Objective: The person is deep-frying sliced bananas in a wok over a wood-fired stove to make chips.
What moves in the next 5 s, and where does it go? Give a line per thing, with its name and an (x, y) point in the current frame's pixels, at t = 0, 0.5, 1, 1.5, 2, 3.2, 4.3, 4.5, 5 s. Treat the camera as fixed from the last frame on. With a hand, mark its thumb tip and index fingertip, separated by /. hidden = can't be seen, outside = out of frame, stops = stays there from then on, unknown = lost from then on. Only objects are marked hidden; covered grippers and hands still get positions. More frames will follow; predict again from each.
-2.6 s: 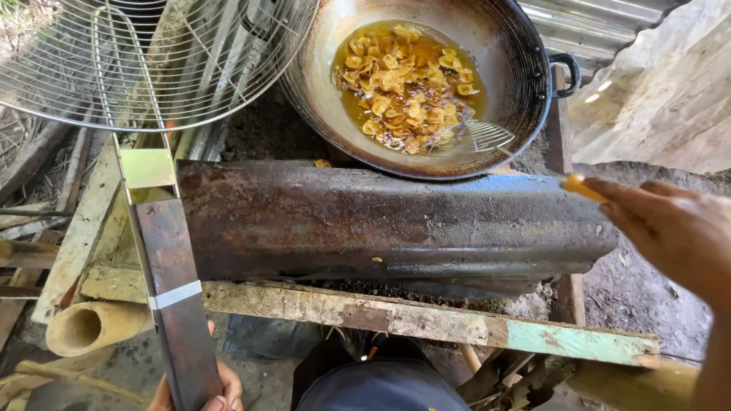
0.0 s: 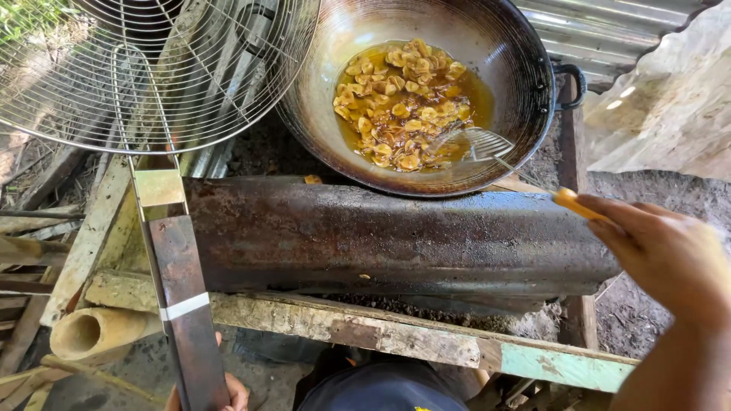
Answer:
large wire strainer with dark wooden handle: hidden hidden hidden (172, 171) (157, 179) (148, 178) (174, 165) (173, 168) (261, 146)
small wire skimmer with yellow handle: (520, 175) (486, 67) (483, 105) (464, 141) (480, 127) (472, 118) (469, 135) (513, 121) (504, 168)
right hand: (586, 223)/(579, 198) (519, 95)/(522, 82) (543, 132)/(538, 120) (518, 176)/(513, 160) (534, 163)/(530, 152) (514, 149)/(514, 135) (507, 177)/(512, 159) (540, 201)/(541, 181) (541, 252)/(546, 229)

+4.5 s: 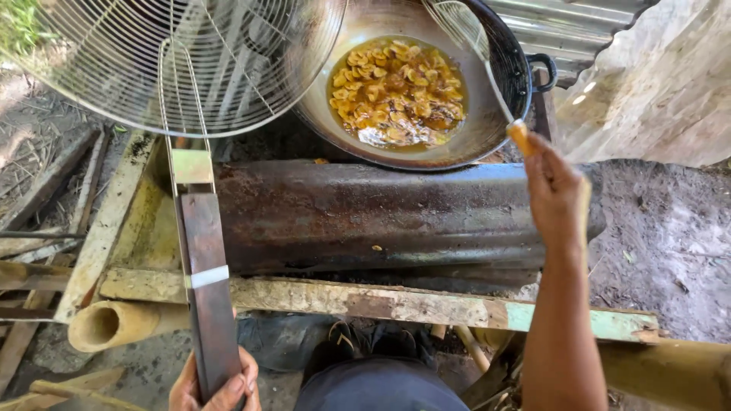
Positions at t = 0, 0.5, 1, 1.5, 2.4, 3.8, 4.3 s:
large wire strainer with dark wooden handle: (190, 151) (279, 118) (225, 146) (216, 141) (214, 130) (238, 119) (229, 123)
small wire skimmer with yellow handle: (498, 91) (493, 135) (443, 131) (406, 105) (478, 83) (475, 95) (467, 74)
batch of banana slices: (395, 91) (409, 93) (405, 93) (410, 84) (403, 88) (401, 82) (395, 86)
left hand: (245, 368)/(225, 316) (315, 309)/(312, 300) (303, 329)/(293, 312) (288, 326)/(263, 288) (274, 318)/(250, 278) (282, 314)/(276, 293) (280, 313)/(267, 281)
right hand: (528, 160)/(526, 143) (533, 207)/(534, 187) (485, 172)/(483, 159) (445, 144)/(444, 132) (517, 105)/(513, 102) (537, 112)/(533, 102) (508, 103)/(499, 101)

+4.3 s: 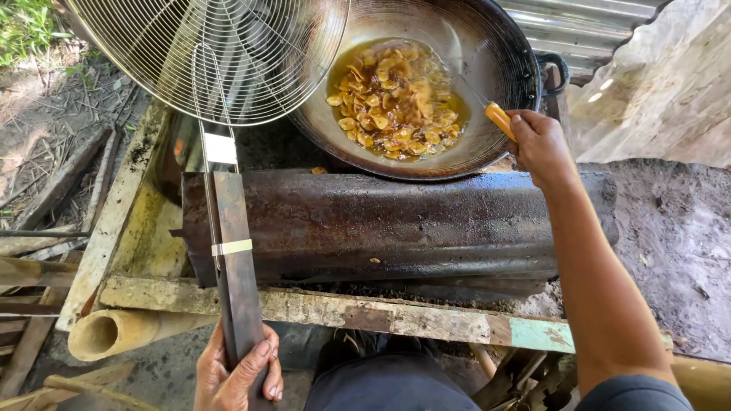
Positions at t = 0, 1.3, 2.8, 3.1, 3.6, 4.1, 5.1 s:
large wire strainer with dark wooden handle: (218, 143) (236, 143) (200, 148) (208, 130) (228, 87) (266, 62) (248, 87)
small wire skimmer with yellow handle: (471, 87) (428, 131) (479, 58) (429, 65) (520, 132) (512, 95) (445, 127)
batch of banana slices: (395, 98) (398, 103) (395, 102) (395, 106) (401, 113) (409, 107) (405, 101)
left hand: (267, 340)/(256, 303) (273, 338)/(270, 323) (254, 333)/(235, 292) (255, 314)/(252, 298) (245, 274)/(228, 227) (261, 225)/(241, 178) (233, 263)/(223, 215)
right hand: (513, 119)/(504, 116) (481, 169)/(477, 154) (527, 79)/(522, 76) (463, 74)/(462, 75) (613, 166)/(592, 146) (561, 146)/(557, 125) (492, 167)/(488, 153)

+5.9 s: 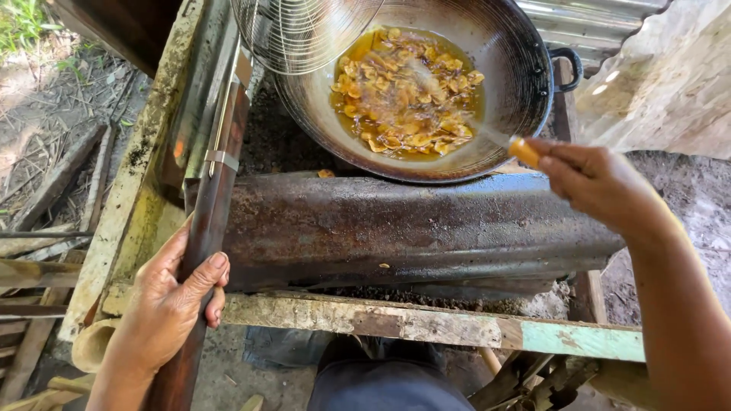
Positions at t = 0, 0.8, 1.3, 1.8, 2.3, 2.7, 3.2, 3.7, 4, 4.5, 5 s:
large wire strainer with dark wooden handle: (239, 74) (248, 75) (251, 98) (258, 93) (227, 101) (223, 79) (238, 84) (232, 79) (227, 81) (228, 80) (217, 60)
small wire skimmer with yellow handle: (474, 121) (503, 127) (521, 63) (516, 52) (451, 48) (462, 99) (475, 116) (476, 75) (435, 91) (444, 138) (403, 102)
batch of banana slices: (407, 91) (406, 87) (396, 88) (395, 87) (390, 86) (394, 109) (398, 98) (401, 98) (388, 103) (398, 104) (408, 88)
left hand: (224, 259)/(217, 210) (241, 252)/(231, 206) (262, 274)/(246, 229) (268, 278)/(248, 228) (238, 296)/(225, 254) (221, 280)/(220, 238) (224, 276)/(223, 228) (218, 277)/(217, 224) (213, 274)/(215, 225) (206, 270)/(214, 223) (184, 264)/(200, 224)
right hand: (539, 168)/(528, 153) (571, 154)/(561, 136) (562, 98)/(559, 87) (563, 82)/(556, 76) (500, 49)/(492, 49) (541, 115)/(521, 96) (544, 139)/(539, 129) (520, 96)/(514, 95) (490, 112)/(481, 104) (508, 170)/(503, 155) (437, 136)/(436, 125)

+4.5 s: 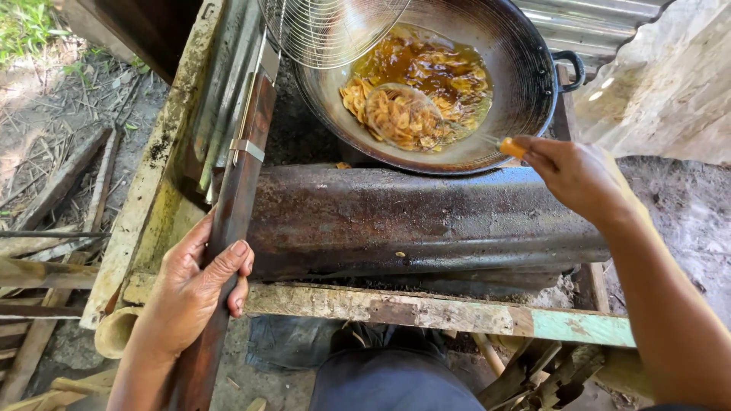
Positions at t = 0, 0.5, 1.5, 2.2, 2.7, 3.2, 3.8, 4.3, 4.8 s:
large wire strainer with dark wooden handle: (267, 66) (260, 47) (300, 75) (334, 94) (348, 103) (370, 92) (395, 61) (333, 90) (374, 83)
small wire skimmer with yellow handle: (463, 129) (421, 95) (495, 74) (526, 112) (527, 120) (463, 150) (415, 142) (362, 171) (396, 161)
batch of banana slices: (411, 100) (420, 87) (417, 91) (416, 92) (416, 94) (431, 87) stops
long pale bamboo firewood stick: hidden hidden hidden (540, 164) (540, 164) (540, 164) (540, 164) (543, 186) (501, 179)
left hand: (244, 246)/(248, 205) (224, 240)/(236, 204) (284, 256)/(285, 223) (339, 265)/(333, 241) (375, 265)/(359, 243) (444, 240)/(408, 204) (430, 242)/(407, 198) (399, 285)/(373, 232) (431, 266)/(407, 214)
right hand: (526, 159)/(520, 145) (454, 128)/(452, 118) (533, 109)/(532, 91) (571, 135)/(565, 120) (571, 169)/(566, 156) (465, 256)/(475, 218) (688, 165)/(691, 156) (546, 207)/(547, 188) (520, 191)/(519, 174)

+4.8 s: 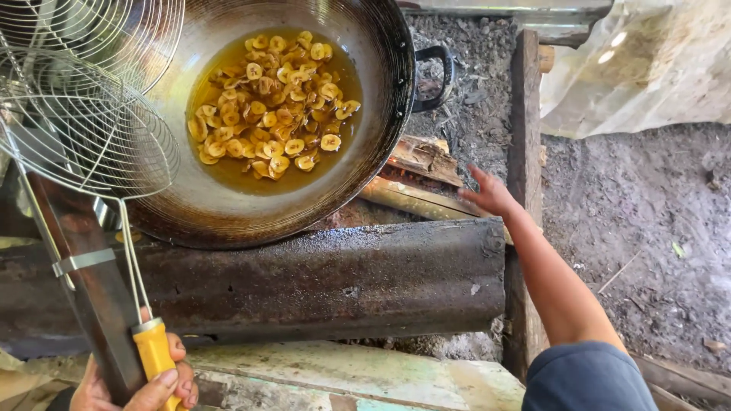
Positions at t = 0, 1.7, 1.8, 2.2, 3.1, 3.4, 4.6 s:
large wire strainer with dark wooden handle: (51, 177) (5, 163) outside outside (55, 177) (73, 174) outside
small wire skimmer with yellow handle: (130, 251) (105, 253) (89, 257) (74, 277) (148, 243) (216, 201) (287, 129)
batch of banana slices: (271, 106) (271, 106) (271, 106) (271, 106) (271, 106) (271, 106) (248, 114)
left hand: (169, 373)/(142, 315) (131, 365)/(119, 309) (115, 364)/(109, 309) (92, 370)/(102, 317) (190, 327)/(186, 287) (186, 326)/(197, 285) outside/(12, 261)

